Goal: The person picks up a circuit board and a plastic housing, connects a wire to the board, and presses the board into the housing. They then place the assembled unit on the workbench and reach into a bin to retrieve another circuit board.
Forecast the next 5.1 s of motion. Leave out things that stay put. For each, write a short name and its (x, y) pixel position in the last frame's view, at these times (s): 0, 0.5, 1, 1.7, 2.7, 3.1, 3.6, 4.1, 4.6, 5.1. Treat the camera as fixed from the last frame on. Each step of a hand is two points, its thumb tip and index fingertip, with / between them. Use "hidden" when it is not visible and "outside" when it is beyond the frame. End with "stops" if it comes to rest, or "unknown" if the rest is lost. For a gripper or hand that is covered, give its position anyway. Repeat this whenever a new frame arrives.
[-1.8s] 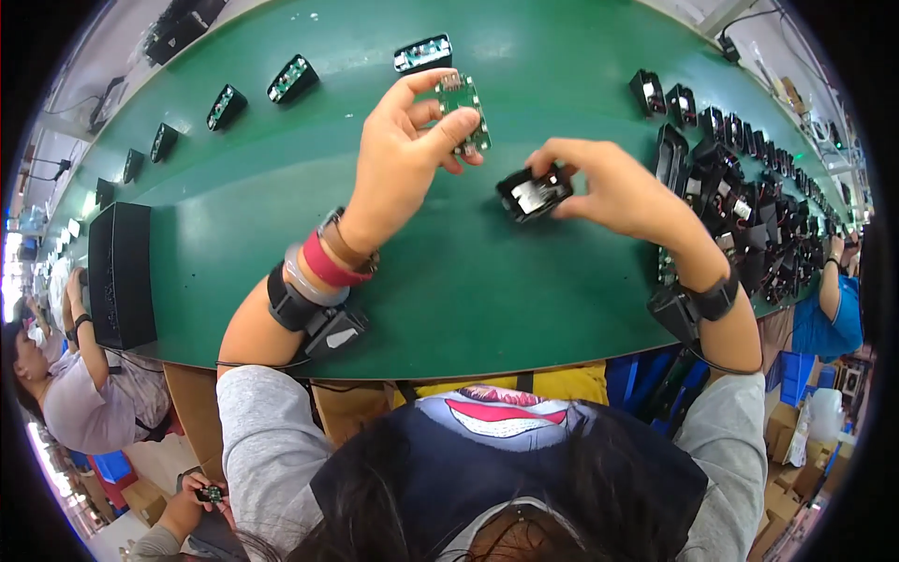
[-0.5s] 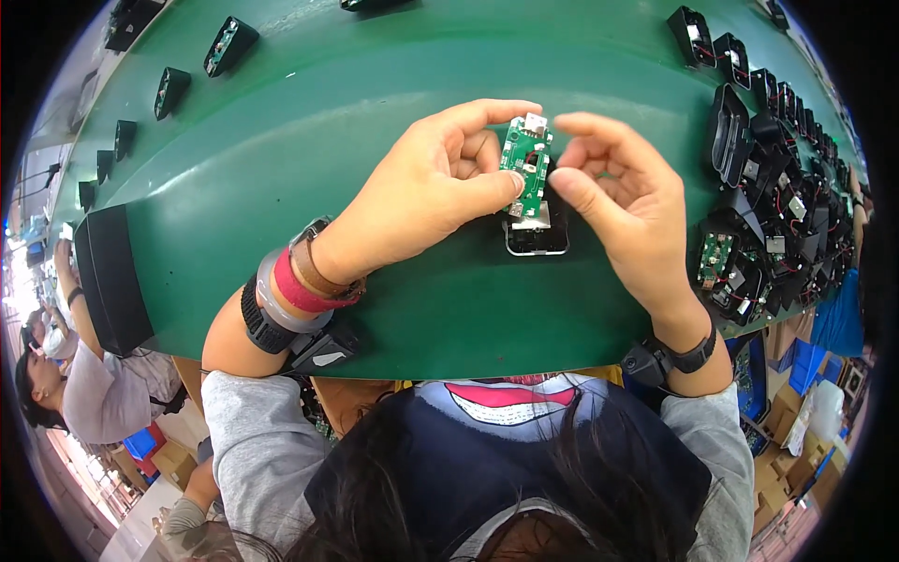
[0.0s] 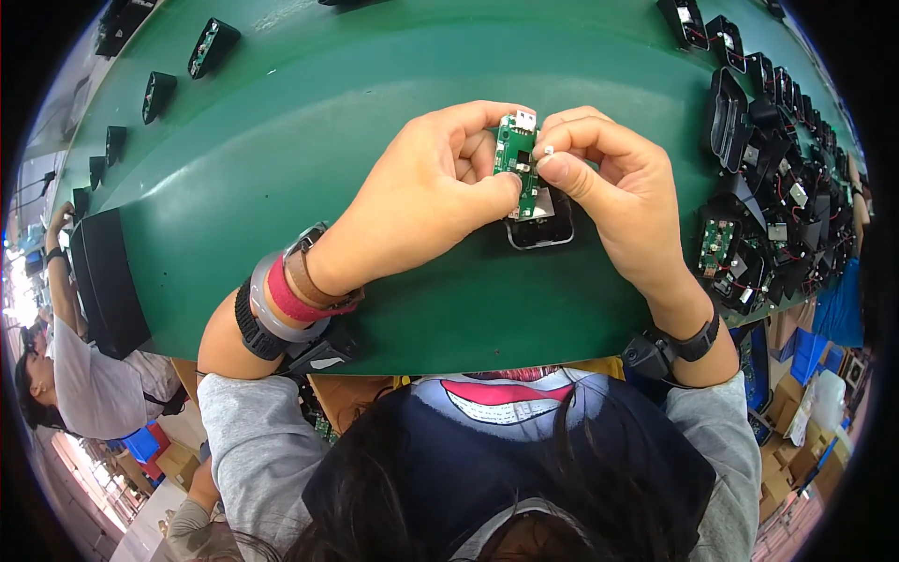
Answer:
green circuit board: (515, 164) (520, 158) (533, 163) (544, 153) (553, 157) (566, 179) (567, 182) (574, 183) outside outside
black plastic housing: (541, 216) (541, 216) (541, 216) (541, 216) (566, 183) (569, 181) (570, 185) (574, 183) outside outside
left hand: (520, 184)/(528, 130) (516, 188)/(529, 130) (511, 190)/(546, 110) (535, 204)/(548, 107) (557, 231)/(530, 56) (551, 234)/(559, 158) (545, 237)/(563, 179) (536, 232)/(567, 176) (443, 20)/outside (502, 99)/(501, 75)
right hand: (538, 161)/(532, 152) (551, 176)/(547, 160) (561, 181)/(564, 169) (559, 176)/(569, 119) (576, 162)/(558, 107) (588, 167)/(565, 126) (605, 210)/(597, 161) (601, 249)/(590, 211) (618, 170)/(615, 155) (581, 400)/(590, 382)

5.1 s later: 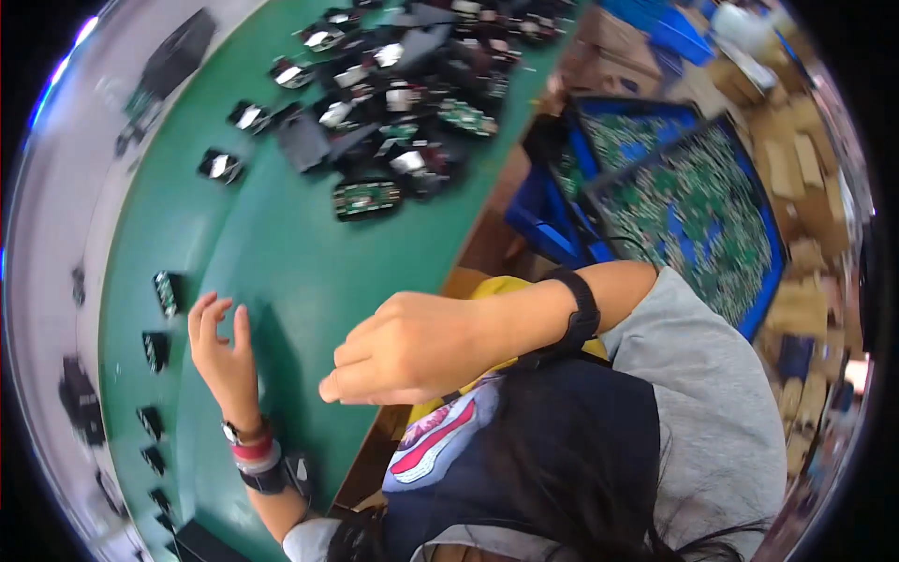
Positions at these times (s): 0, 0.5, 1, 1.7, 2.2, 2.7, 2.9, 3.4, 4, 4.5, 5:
bunch of green circuit boards: hidden hidden hidden (641, 203) (661, 226) (794, 183) (580, 90) (237, 195) (270, 218) (257, 231) (257, 231)
black plastic housing: (221, 166) (221, 166) (221, 166) (221, 166) (221, 166) (221, 166) (221, 166) (221, 166) (221, 166) (219, 182) (279, 320)
green circuit board: hidden hidden hidden hidden hidden hidden hidden hidden hidden (234, 190) (246, 159)
left hand: (236, 311)/(224, 303) (573, 269)/(582, 226) (608, 242)/(619, 166) (662, 177)/(634, 172) (673, 261)/(670, 224) (753, 246)/(792, 198) (581, 199)/(586, 37) (274, 207)/(238, 156) (254, 228)/(259, 178) (212, 203)/(209, 175) (305, 328)/(252, 313)
right hand: (355, 396)/(345, 383) (721, 199)/(728, 212) (708, 189)/(718, 204) (660, 171)/(661, 177) (668, 194)/(653, 197) (800, 180)/(785, 156) (566, 42)/(553, 1) (239, 188)/(247, 156) (285, 171)/(280, 150) (255, 182)/(257, 170) (251, 150)/(256, 148)

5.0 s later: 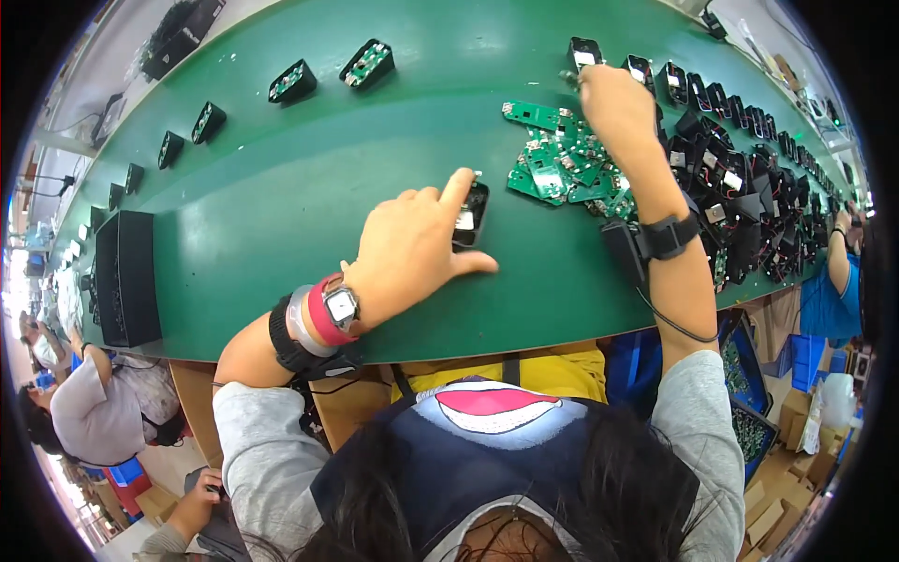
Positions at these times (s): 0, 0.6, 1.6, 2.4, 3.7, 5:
black plastic housing: (468, 215) (475, 227) (471, 239) (471, 240) (463, 227) (477, 213)
green circuit board: (573, 79) (510, 146) (488, 199) (477, 198) (481, 206) (475, 211)
left hand: (483, 251)/(456, 182) (483, 201)/(482, 192) (476, 206)/(486, 194) (473, 207)/(475, 199) (489, 247)/(485, 171) (480, 247)/(467, 179)
right hand: (588, 83)/(587, 84) (524, 147)/(517, 150) (499, 195)/(508, 180) (496, 205)/(494, 180) (491, 183)/(484, 181) (492, 178)/(480, 162)

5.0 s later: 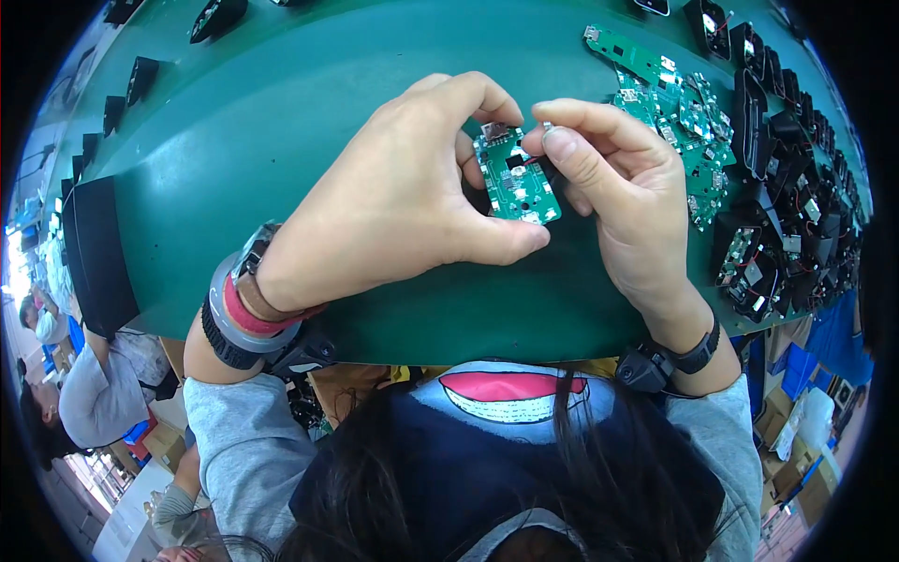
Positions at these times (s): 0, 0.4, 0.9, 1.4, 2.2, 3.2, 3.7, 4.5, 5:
black plastic housing: (517, 176) (540, 184) (532, 185) (535, 209) (551, 206) (570, 199) (567, 195) outside outside
green circuit board: (515, 176) (521, 167) (533, 160) (539, 174) (549, 169) (573, 199) (567, 194) outside outside
left hand: (519, 236)/(507, 121) (525, 229)/(524, 111) (523, 228)/(544, 111) (519, 227)/(562, 115) (544, 259)/(528, 42) (541, 263)/(553, 196) (531, 257)/(546, 202) (459, 7)/outside (607, 10)/outside
right hand: (556, 134)/(535, 101) (554, 164)/(546, 141) (565, 169)/(571, 153) (552, 181)/(556, 153) (577, 127)/(548, 106) (586, 164)/(582, 147) (599, 245)/(597, 226) (612, 165)/(611, 157) (587, 171)/(590, 162)

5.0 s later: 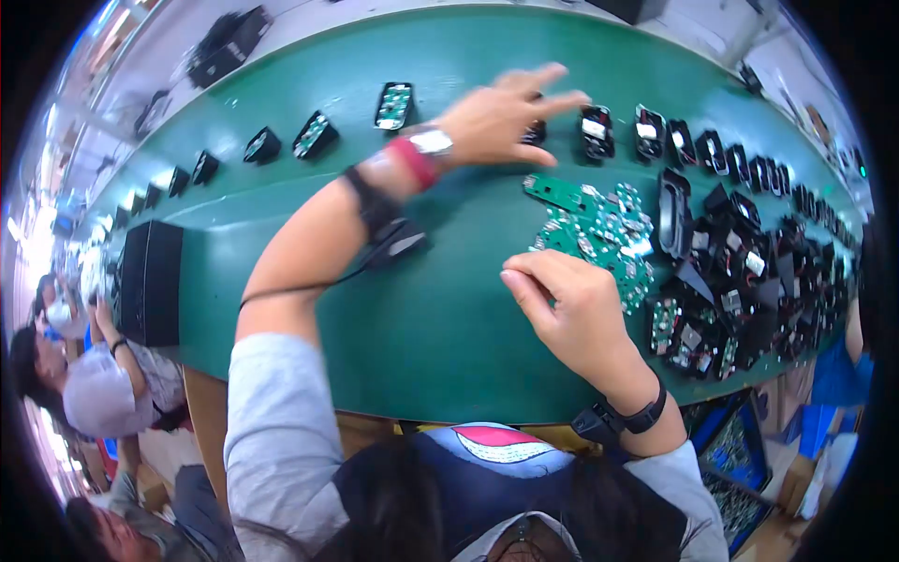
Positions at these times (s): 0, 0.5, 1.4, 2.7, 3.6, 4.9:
black plastic housing: (532, 126) (463, 72) hidden hidden hidden hidden
black plastic housing: (596, 132) (520, 120) hidden hidden hidden hidden
black plastic housing: (649, 132) (649, 132) (649, 132) (511, 197) (495, 296) (488, 294)
green circuit board: (558, 192) (558, 192) (558, 192) (561, 187) (532, 232) (508, 249)
left hand: (547, 150)/(571, 97) (512, 124)/(508, 112) (163, 358)/(154, 349) (498, 216)/(489, 190) (502, 303)/(505, 293) (501, 260)/(500, 257)
right hand: (508, 280)/(511, 274) (516, 263)/(518, 259) (537, 322)/(538, 314) (574, 215)/(579, 193) (550, 211)/(535, 203) (517, 257)/(514, 241)

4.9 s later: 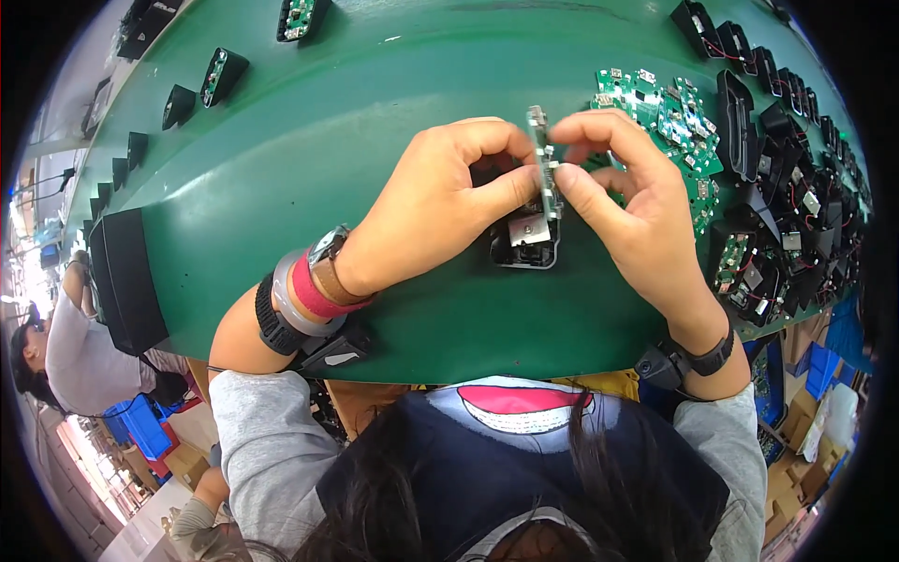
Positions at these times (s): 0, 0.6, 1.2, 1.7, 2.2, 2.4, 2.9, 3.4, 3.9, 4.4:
black plastic housing: (524, 229) (556, 234) (574, 231) (574, 231) (574, 231) (574, 231) (566, 212) (572, 206) (577, 210) (565, 218)
green circuit board: (544, 163) (553, 170) (537, 179) (547, 185) (562, 186) (556, 182) (573, 178) (575, 198) (573, 205) (575, 220)
left hand: (538, 179)/(533, 174) (548, 218)/(560, 132) (569, 240)/(555, 135) (565, 249)/(565, 132) (541, 232)/(585, 134) (543, 230)/(587, 121) (558, 255)/(547, 69) (578, 253)/(560, 79) (560, 267)/(562, 216) (527, 248)/(553, 220)
right hand: (562, 175)/(555, 152) (567, 164)/(568, 151) (568, 176)/(558, 167) (582, 189)/(583, 114) (585, 181)/(596, 100) (573, 183)/(574, 102) (594, 137)/(573, 124) (582, 161)/(572, 146) (613, 243)/(607, 218) (599, 245)/(599, 223)

